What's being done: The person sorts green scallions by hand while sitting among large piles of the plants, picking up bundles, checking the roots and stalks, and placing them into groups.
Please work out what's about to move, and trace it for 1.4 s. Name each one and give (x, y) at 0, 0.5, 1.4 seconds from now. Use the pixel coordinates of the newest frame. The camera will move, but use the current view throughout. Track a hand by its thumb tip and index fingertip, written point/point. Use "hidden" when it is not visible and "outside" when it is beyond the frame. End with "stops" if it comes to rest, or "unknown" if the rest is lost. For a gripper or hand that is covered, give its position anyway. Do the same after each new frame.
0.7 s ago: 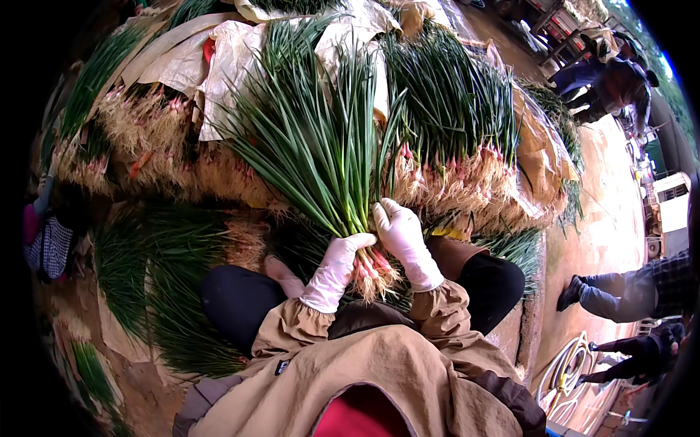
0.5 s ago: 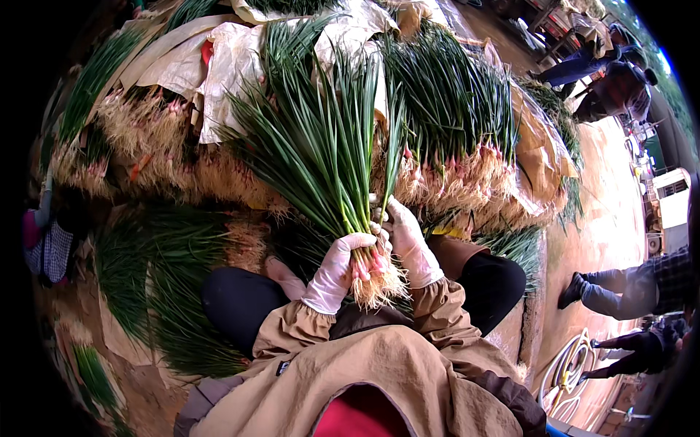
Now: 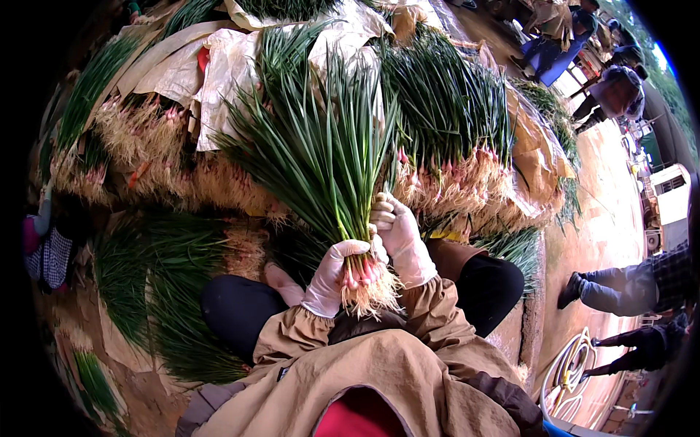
bunch of green scallions: (337, 184) (327, 181) (329, 165)
single green scallion: hidden (419, 129) (384, 174)
left hand: (364, 246)/(377, 247) (356, 246)/(374, 229) (361, 242)/(373, 229)
right hand: (388, 189)/(383, 195) (415, 164)/(423, 173) (388, 195)/(372, 195)

